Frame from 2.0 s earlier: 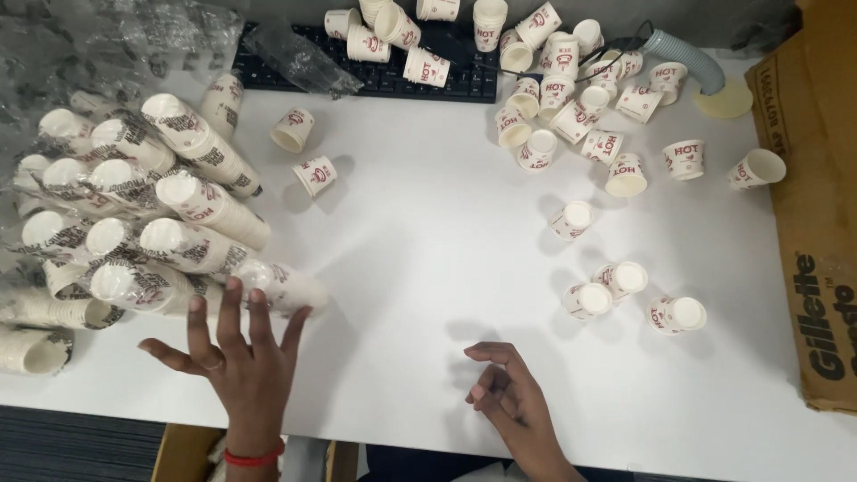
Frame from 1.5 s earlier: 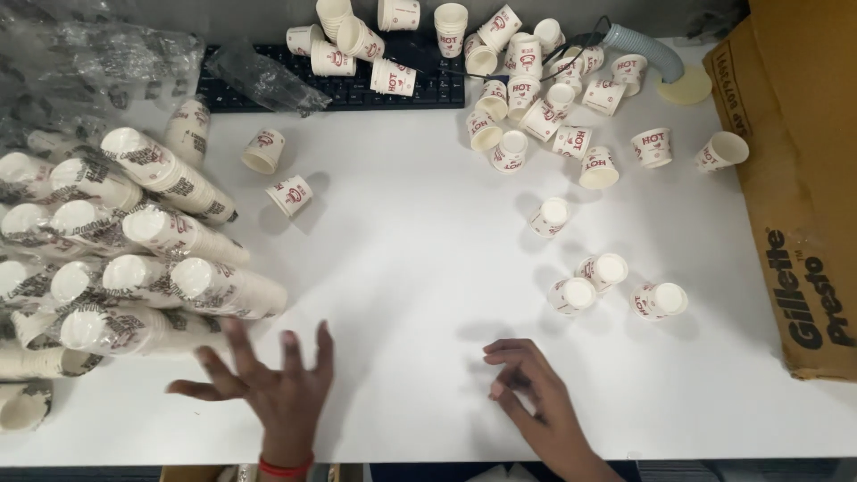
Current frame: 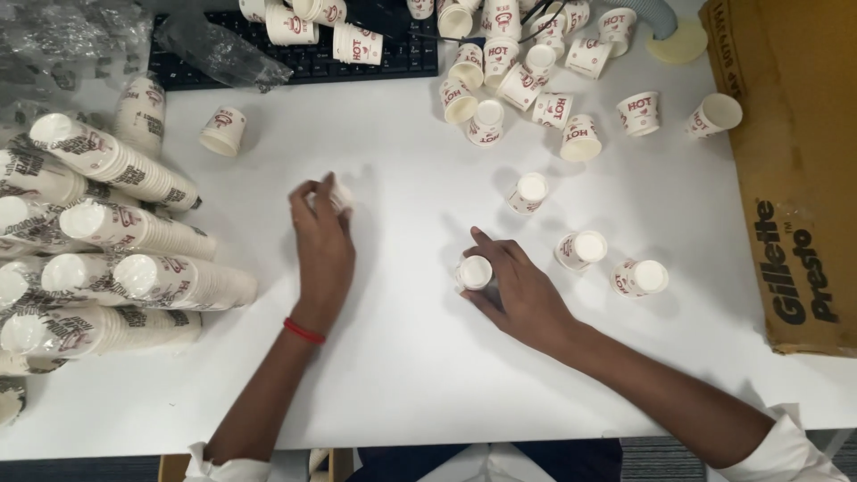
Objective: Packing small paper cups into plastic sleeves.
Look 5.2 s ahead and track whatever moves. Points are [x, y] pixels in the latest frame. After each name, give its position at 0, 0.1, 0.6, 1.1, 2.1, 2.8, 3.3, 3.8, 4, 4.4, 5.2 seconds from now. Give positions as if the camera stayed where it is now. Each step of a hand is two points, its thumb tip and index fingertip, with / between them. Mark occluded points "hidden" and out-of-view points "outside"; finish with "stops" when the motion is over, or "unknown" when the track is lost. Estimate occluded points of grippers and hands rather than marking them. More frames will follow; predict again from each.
white paper cup with red print: [335, 198] [377, 219] [461, 261] hidden hidden hidden hidden hidden hidden hidden hidden
white paper cup with red print: [581, 249] [581, 249] [581, 249] [552, 254] [493, 264] hidden hidden hidden hidden hidden hidden
white paper cup with red print: [222, 131] [222, 131] [222, 131] [222, 131] [356, 172] [486, 259] hidden hidden hidden hidden hidden
white paper cup with red print: [528, 191] [528, 191] [528, 191] [528, 191] [528, 191] [522, 203] [483, 254] hidden hidden hidden hidden
left hand: [345, 209]/[328, 177] [387, 234]/[374, 195] [470, 277]/[459, 223] [486, 304]/[462, 232] [367, 177]/[352, 157] [504, 286]/[499, 232] [498, 286]/[479, 216] [501, 285]/[491, 244] [495, 285]/[486, 245] stops
right hand: [465, 294]/[476, 231] [465, 295]/[477, 233] [463, 301]/[485, 223] [523, 286]/[525, 221] [486, 281]/[502, 230] [517, 215]/[520, 171] [473, 282]/[468, 238] [492, 76]/[488, 24] [469, 22]/outside [448, 51]/outside [464, 22]/outside

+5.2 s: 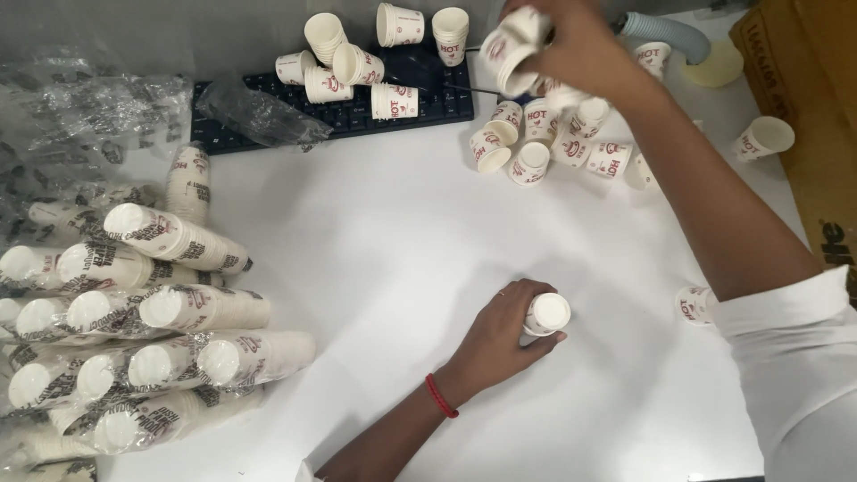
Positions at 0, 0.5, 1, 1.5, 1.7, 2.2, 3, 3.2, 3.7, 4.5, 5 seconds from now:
stack of upside-down paper cups: [545, 316] [548, 315] [558, 322] [557, 319] [549, 327] [556, 317] [555, 322] [561, 308] [555, 313] [562, 293] [557, 291]
white paper cup with red print: [696, 305] [696, 305] [696, 305] [696, 305] [696, 305] [696, 305] hidden hidden hidden [724, 269] [640, 248]
white paper cup with red print: [394, 102] [394, 102] [394, 102] [381, 128] hidden hidden hidden hidden hidden hidden hidden
white paper cup with red print: [327, 86] [327, 86] [327, 86] [317, 90] [327, 113] [352, 172] hidden hidden hidden hidden hidden
white paper cup with red print: [356, 66] [356, 66] [356, 66] [348, 99] [345, 112] [337, 143] hidden hidden hidden hidden hidden
white paper cup with red print: [295, 68] [295, 68] [295, 68] [295, 68] [295, 64] [337, 106] [361, 111] stops
short stack of paper cups: [399, 25] [399, 25] [409, 30] [408, 271] stops
short stack of paper cups: [325, 36] [325, 36] [325, 36] [319, 33] [317, 31] [441, 292] stops
white paper cup with red print: [509, 60] [400, 231] [400, 231] [400, 231] [400, 231] [400, 231] [400, 231] [400, 231] hidden hidden hidden
left hand: [564, 336]/[551, 296] [565, 336]/[551, 294] [570, 345]/[559, 302] [572, 343]/[559, 294] [569, 345]/[559, 286] [571, 339]/[558, 294] [574, 339]/[568, 298] [573, 336]/[562, 286] [573, 336]/[558, 291] [586, 312]/[576, 276] [581, 310]/[575, 275]
right hand: [512, 71]/[508, 22] [456, 111]/[426, 49] [406, 44]/[406, 6] [290, 81]/[281, 30] [286, 93]/[306, 70] [324, 80]/[313, 76] [247, 195]/[217, 174] [337, 237]/[333, 226] [387, 277]/[373, 253] [720, 272]/[716, 226] [644, 172]/[657, 152]

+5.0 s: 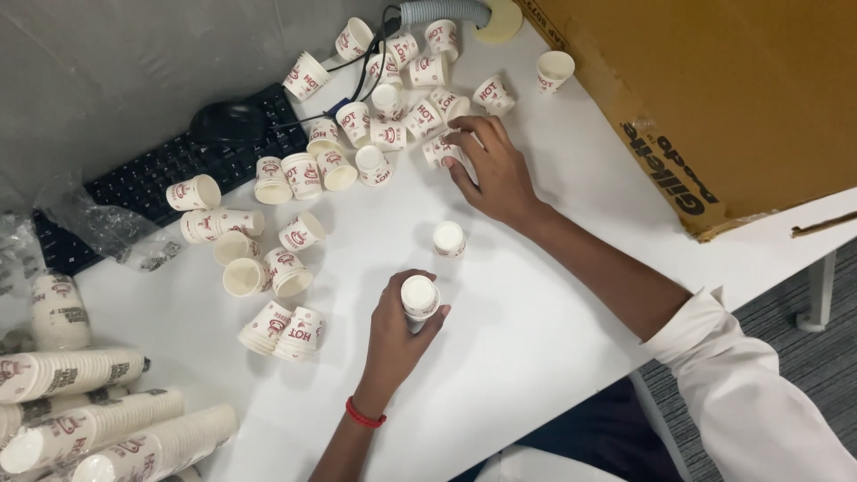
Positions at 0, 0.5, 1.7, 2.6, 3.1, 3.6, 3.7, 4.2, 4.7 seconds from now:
white paper cup with red print: [449, 240] [449, 240] [449, 245] [425, 282] hidden hidden hidden hidden hidden
white paper cup with red print: [307, 76] [307, 76] [307, 76] [307, 76] [307, 76] [307, 76] [292, 92] [295, 89] [401, 214]
left hand: [447, 308]/[428, 279] [461, 299]/[436, 263] [453, 298]/[405, 250] [448, 300]/[407, 253] [445, 295]/[410, 255] [451, 297]/[404, 248] [450, 298]/[407, 251] [451, 300]/[423, 266] [449, 297]/[416, 258]
right hand: [449, 161]/[448, 140] [453, 190]/[433, 158] [437, 259]/[425, 226] [428, 304]/[410, 278] [407, 310]/[374, 268] [324, 113]/[288, 93] [325, 101]/[286, 85] [314, 98]/[284, 68] [408, 245]/[382, 178]

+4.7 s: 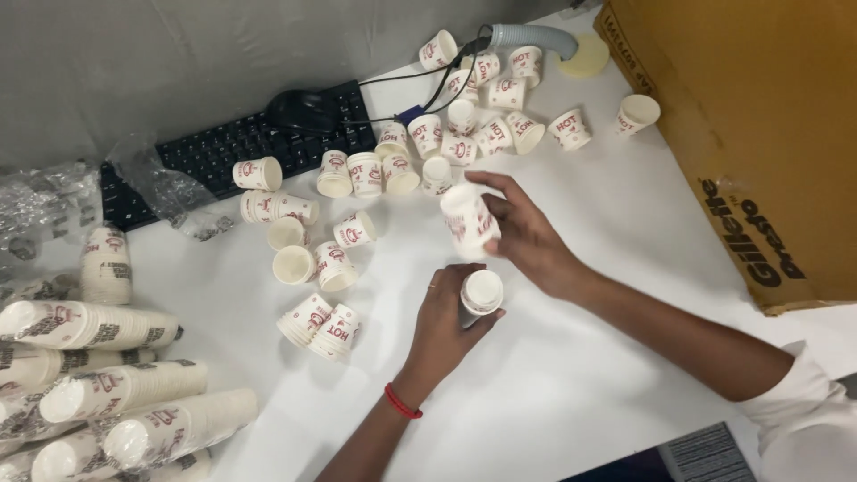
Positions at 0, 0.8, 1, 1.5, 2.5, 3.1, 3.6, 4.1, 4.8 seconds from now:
white paper cup with red print: [569, 129] [580, 122] [582, 121] [589, 117] stops
white paper cup with red print: hidden hidden hidden hidden [444, 166] [444, 166] [417, 160] [486, 187] [529, 218]
white paper cup with red print: hidden hidden hidden hidden [426, 142] [426, 142] [408, 134] [456, 171] [484, 211]
white paper cup with red print: [506, 94] [506, 94] [498, 92] [516, 90] [464, 232] hidden hidden hidden hidden
left hand: [501, 312]/[476, 267] [497, 311]/[477, 271] [499, 313]/[479, 272] [500, 314]/[482, 275] [486, 301]/[453, 263] [493, 305]/[461, 265] stops
right hand: [483, 251]/[465, 183] [528, 152]/[521, 117] [506, 116]/[500, 76] [510, 131]/[509, 102] [467, 253]/[464, 207] [493, 228]/[482, 180] [415, 185]/[404, 158] [481, 188]/[470, 176] [506, 242]/[532, 190]

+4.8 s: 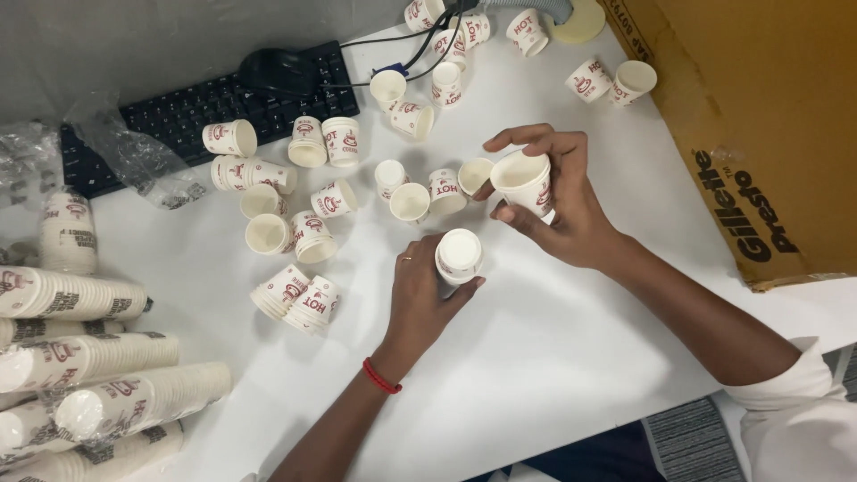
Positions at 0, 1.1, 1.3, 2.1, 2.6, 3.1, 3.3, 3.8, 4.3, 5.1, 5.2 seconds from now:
stack of upside-down paper cups: [458, 260] [462, 268] [462, 268] [464, 267] [461, 269] [461, 269] [461, 269] [461, 269] [473, 274] [459, 267] [459, 267]
white paper cup with red print: [333, 199] [333, 199] [333, 199] [333, 199] [333, 199] [358, 202] [337, 205] [457, 268] [472, 263] hidden hidden
white paper cup with red print: [446, 190] [446, 190] [446, 190] [446, 190] [446, 190] [459, 204] [459, 207] [470, 202] [490, 186] hidden hidden
white paper cup with red print: [477, 177] [482, 179] [486, 178] [463, 260] hidden hidden hidden hidden hidden hidden hidden
left hand: [482, 279]/[453, 241] [487, 287]/[457, 237] [485, 288]/[453, 237] [478, 289]/[458, 240] [392, 259]/[374, 211] [371, 219]/[346, 177] [359, 213]/[323, 189] [479, 287]/[440, 217] [483, 285]/[479, 236] [402, 243]/[399, 231] [400, 228]/[394, 223]
right hand: [498, 210]/[527, 155] [488, 212]/[456, 172] [475, 201]/[487, 163] [460, 296]/[452, 238] [466, 232]/[462, 167] [466, 238]/[466, 213] [462, 225]/[475, 205] [469, 216]/[490, 199] [503, 194]/[513, 139] [504, 295]/[471, 224] [500, 240]/[462, 205]

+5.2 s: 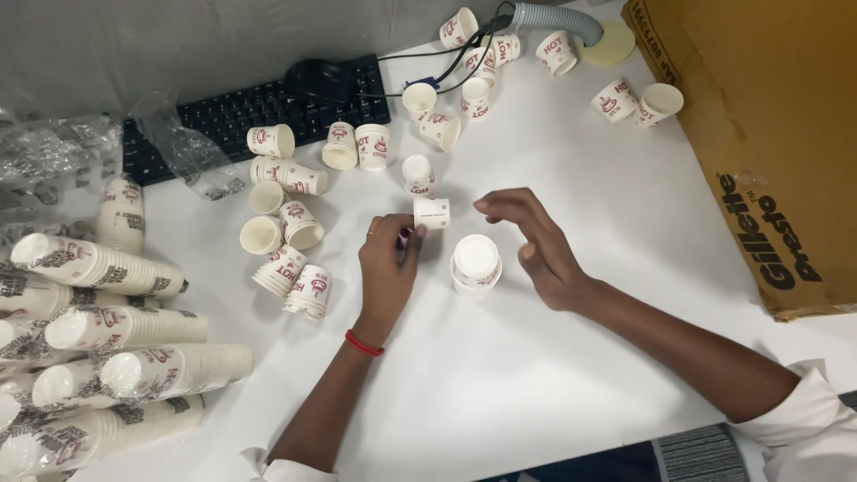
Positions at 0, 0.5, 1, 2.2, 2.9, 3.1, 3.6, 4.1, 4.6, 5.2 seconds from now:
clear plastic sleeve: [182, 150] [182, 150] [182, 150] [182, 150] [182, 150] [167, 147] [237, 153] [380, 264] [440, 419] outside
white paper cup with red print: [431, 213] [480, 217] [486, 212] [492, 212] [484, 217] [484, 220] [479, 224] [480, 257] stops
left hand: [421, 230]/[416, 224] [393, 214]/[381, 188] [307, 201]/[304, 158] [510, 288]/[468, 224] [319, 187]/[286, 162] [262, 156]/[220, 156] [281, 194]/[274, 175] [416, 299]/[404, 281] outside/[435, 462] [417, 388]/[422, 335]
right hand: [515, 242]/[481, 208] [482, 237]/[479, 205] [485, 217]/[483, 204] [491, 221]/[487, 198] [482, 236]/[487, 203] [487, 221]/[487, 205] [513, 221]/[504, 213] [521, 290]/[511, 303] [477, 398]/[488, 354] [494, 384]/[497, 381]

